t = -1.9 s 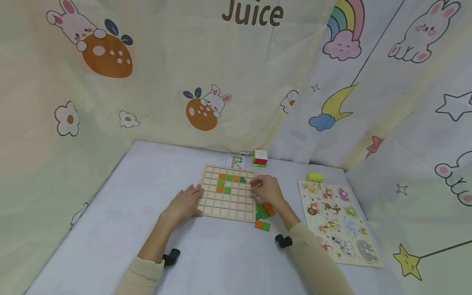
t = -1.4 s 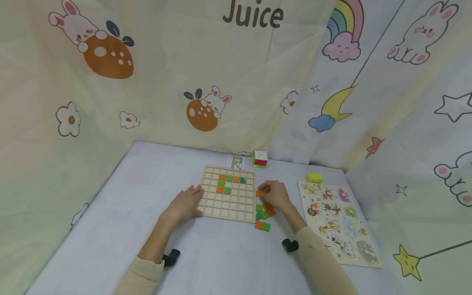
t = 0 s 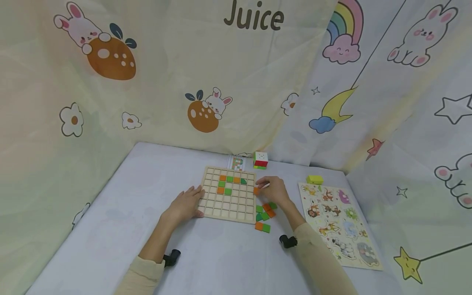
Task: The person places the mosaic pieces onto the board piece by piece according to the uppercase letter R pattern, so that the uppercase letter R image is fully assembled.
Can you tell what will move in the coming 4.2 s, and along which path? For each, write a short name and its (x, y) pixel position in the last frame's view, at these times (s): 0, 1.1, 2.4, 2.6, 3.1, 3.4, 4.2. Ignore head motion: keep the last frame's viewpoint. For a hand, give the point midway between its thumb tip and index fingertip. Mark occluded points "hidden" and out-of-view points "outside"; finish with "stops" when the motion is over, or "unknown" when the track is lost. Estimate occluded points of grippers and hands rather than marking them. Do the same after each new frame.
orange square tile: (257, 191) (237, 191) stops
right hand: (259, 188) (238, 188) (244, 193) (248, 195) (257, 205) (259, 213) (259, 217)

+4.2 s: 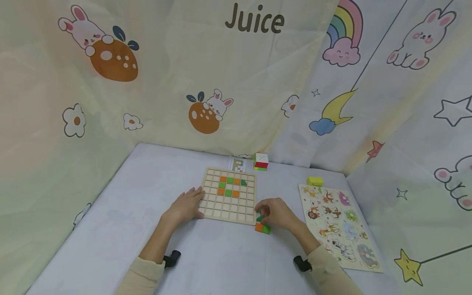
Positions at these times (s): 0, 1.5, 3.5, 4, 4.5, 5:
dark green quarter-circle tile: (260, 219) (252, 199) (243, 195) stops
right hand: (259, 218) (252, 198) (246, 191) (247, 192) (257, 196) (264, 204)

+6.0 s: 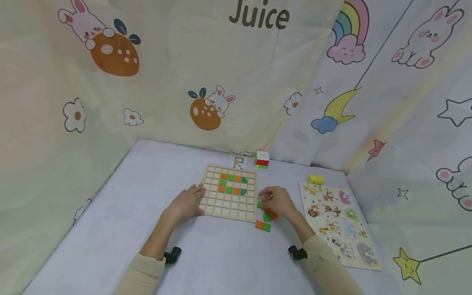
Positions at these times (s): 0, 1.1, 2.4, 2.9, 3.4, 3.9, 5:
light green square tile: (260, 204) (251, 187) (244, 186) stops
right hand: (261, 202) (253, 182) (247, 183) (250, 182) (260, 186) (272, 197) (273, 200)

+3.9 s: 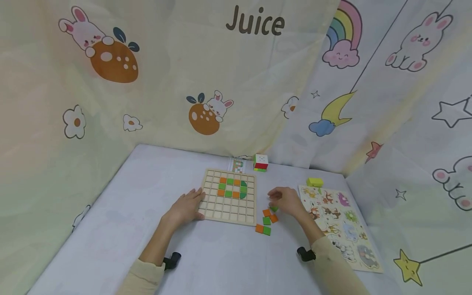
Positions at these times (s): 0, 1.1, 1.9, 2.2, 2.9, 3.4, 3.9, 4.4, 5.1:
light green square tile: (274, 208) (271, 204) (251, 197) (244, 196) (227, 198) (220, 199) stops
right hand: (271, 200) (272, 203) (252, 192) (245, 191) (229, 194) (222, 195) (221, 196) (231, 195) (251, 201)

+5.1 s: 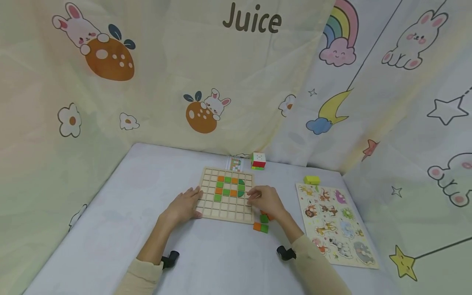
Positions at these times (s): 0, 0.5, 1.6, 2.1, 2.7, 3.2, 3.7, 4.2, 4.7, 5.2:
orange square tile: (264, 211) (264, 211) (255, 203) (239, 199) (227, 197) stops
right hand: (249, 199) (263, 207) (256, 200) (241, 195) (229, 194) (227, 196) (232, 196) (244, 199) (255, 210) (257, 223)

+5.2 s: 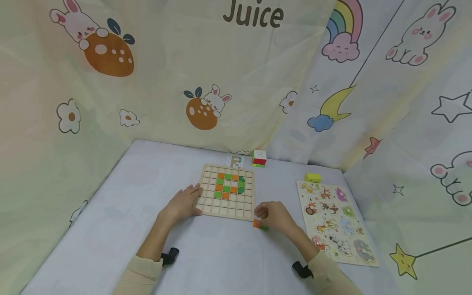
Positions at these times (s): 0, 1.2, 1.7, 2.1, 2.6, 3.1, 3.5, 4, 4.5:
orange square tile: (257, 223) (243, 210) (232, 203) (223, 200) (217, 200) stops
right hand: (257, 221) (244, 207) (233, 199) (225, 196) (219, 197) (219, 199) (227, 199) (243, 200) (259, 212)

